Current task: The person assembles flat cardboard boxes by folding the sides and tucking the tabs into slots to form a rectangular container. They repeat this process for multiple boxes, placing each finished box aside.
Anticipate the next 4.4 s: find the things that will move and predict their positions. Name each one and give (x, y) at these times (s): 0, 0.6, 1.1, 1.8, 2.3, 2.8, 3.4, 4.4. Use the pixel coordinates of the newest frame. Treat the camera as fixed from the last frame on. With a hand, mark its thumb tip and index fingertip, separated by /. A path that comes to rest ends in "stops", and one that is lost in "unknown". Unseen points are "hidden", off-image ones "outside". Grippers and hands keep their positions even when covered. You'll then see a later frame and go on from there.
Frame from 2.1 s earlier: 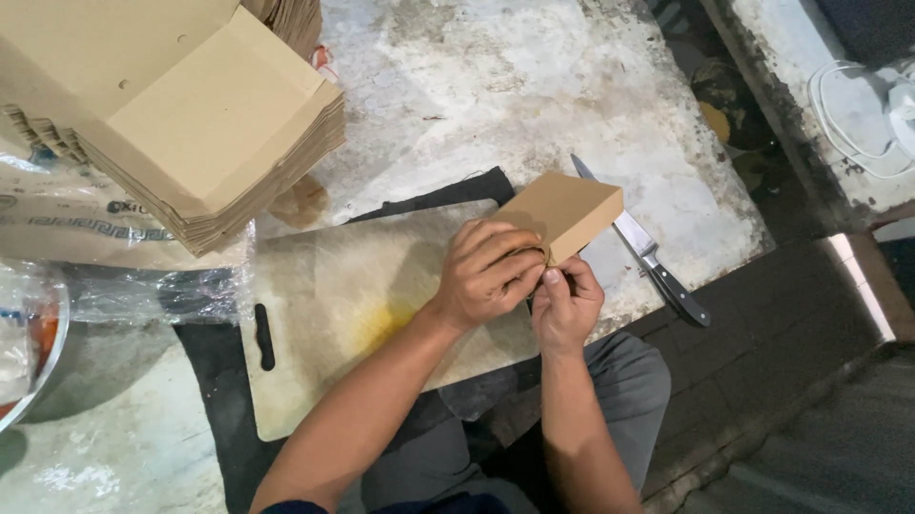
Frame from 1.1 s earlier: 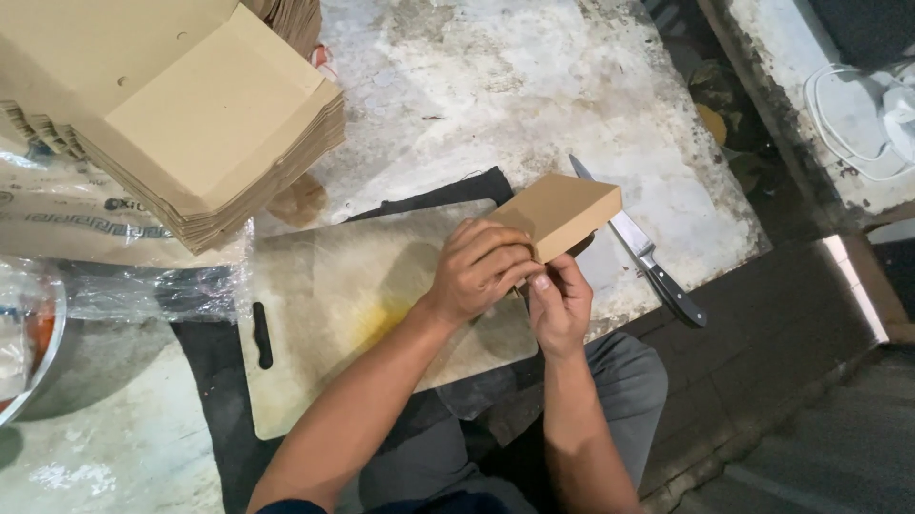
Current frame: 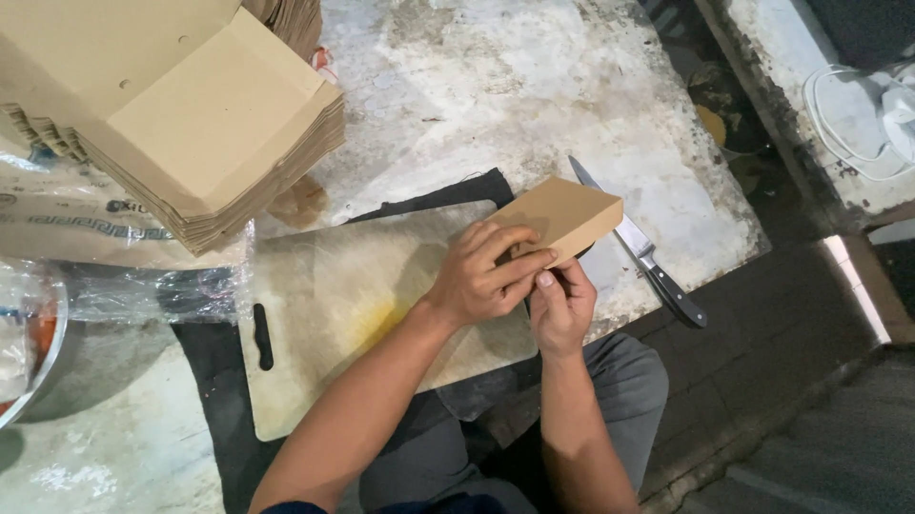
brown cardboard box: (556, 227) (556, 239) (552, 253) (553, 257) (552, 258) (527, 269) stops
left hand: (542, 260)/(558, 254) (528, 245)/(536, 230) (495, 231)/(509, 207) (515, 241)/(525, 218) (513, 240)/(526, 219) (486, 216)/(494, 190) (484, 212)/(497, 194) (487, 218)/(500, 196)
right hand: (546, 274)/(539, 258) (580, 251)/(601, 237) (593, 250)/(634, 226) (581, 254)/(608, 226) (581, 254)/(607, 227) (591, 268)/(622, 232) (580, 276)/(616, 247) (591, 270)/(614, 248)

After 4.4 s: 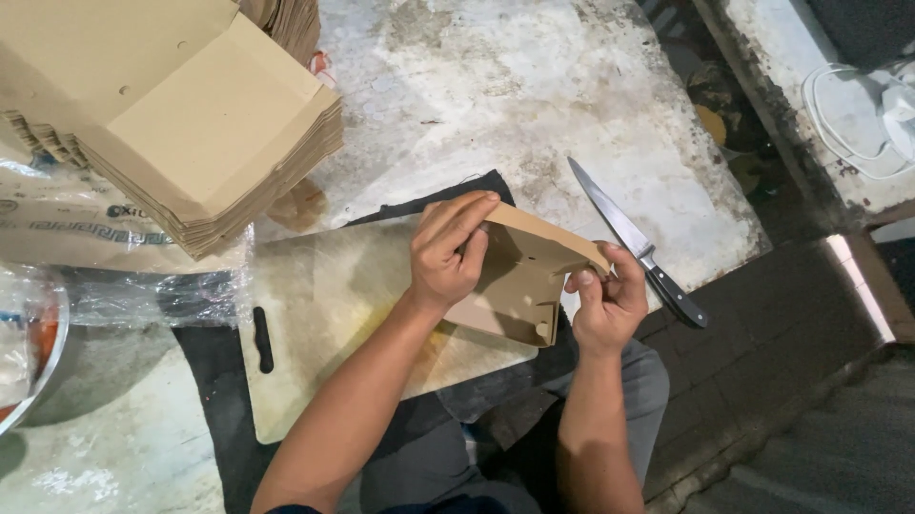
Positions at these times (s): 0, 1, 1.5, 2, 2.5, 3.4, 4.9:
brown cardboard box: (523, 273) (485, 248) (485, 248) (483, 247) (479, 249) (480, 246) (529, 268)
left hand: (483, 220)/(497, 198) (579, 278)/(566, 277) (569, 274)/(565, 281) (564, 275)/(562, 277) (561, 269)/(562, 274) (564, 268)/(566, 270) (516, 226)/(502, 187)
right hand: (589, 271)/(612, 249) (554, 276)/(592, 264) (559, 283)/(591, 270) (555, 279)/(587, 263) (559, 283)/(581, 259) (561, 279)/(568, 271) (628, 281)/(636, 270)

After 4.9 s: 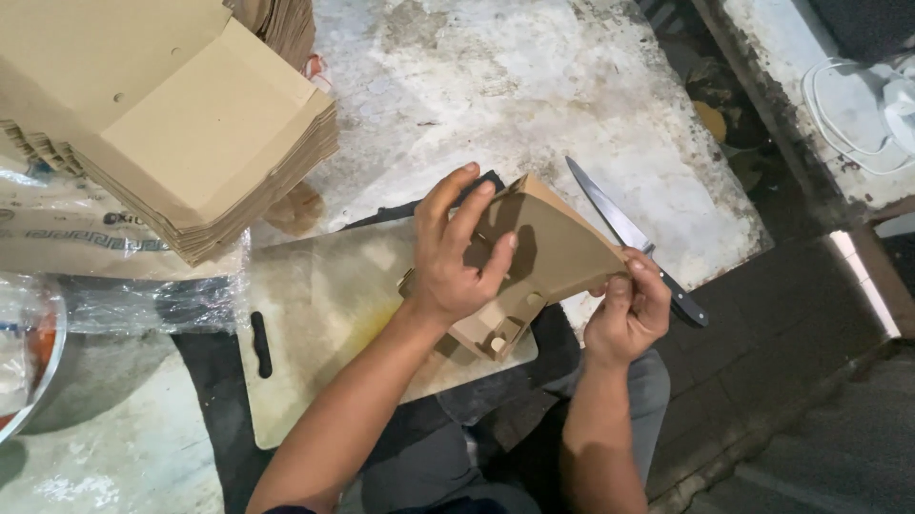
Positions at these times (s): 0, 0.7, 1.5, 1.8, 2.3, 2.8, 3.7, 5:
brown cardboard box: (526, 268) (537, 290) (534, 266) (552, 270) (561, 271) (509, 240) (508, 203) (577, 231)
left hand: (511, 227)/(495, 188) (518, 243)/(541, 246) (520, 236)/(536, 235) (554, 286)/(585, 273) (556, 294)/(562, 287) (449, 191)/(439, 155) (445, 197)/(437, 166) (507, 279)/(548, 223)
right hand: (626, 280)/(633, 269) (633, 277)/(629, 273) (544, 294)/(546, 264) (554, 293)/(569, 255) (579, 292)/(576, 279) (604, 262)/(618, 247) (554, 270)/(602, 222) (580, 284)/(621, 232)

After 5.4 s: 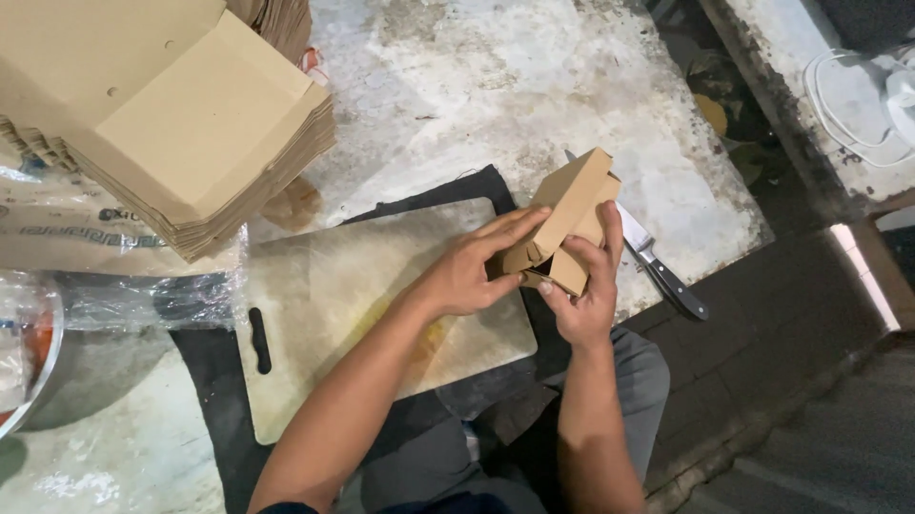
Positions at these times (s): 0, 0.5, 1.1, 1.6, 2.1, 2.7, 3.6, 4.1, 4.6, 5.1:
brown cardboard box: (568, 223) (563, 228) (567, 229) (568, 229) (571, 231) (574, 231) (556, 232) (550, 231) (552, 232) (552, 222)
left hand: (520, 278)/(548, 213) (522, 285)/(551, 227) (534, 291)/(557, 241) (539, 291)/(559, 242) (544, 288)/(563, 246) (554, 295)/(569, 255) (546, 271)/(559, 237) (544, 267)/(550, 232) (547, 277)/(555, 245) (546, 273)/(561, 253)
right hand: (537, 278)/(567, 238) (537, 269)/(555, 242) (539, 270)/(560, 238) (543, 269)/(564, 238) (558, 276)/(586, 221) (565, 275)/(603, 222) (565, 267)/(577, 221) (559, 265)/(560, 241) (557, 265)/(563, 246) (552, 265)/(557, 264)

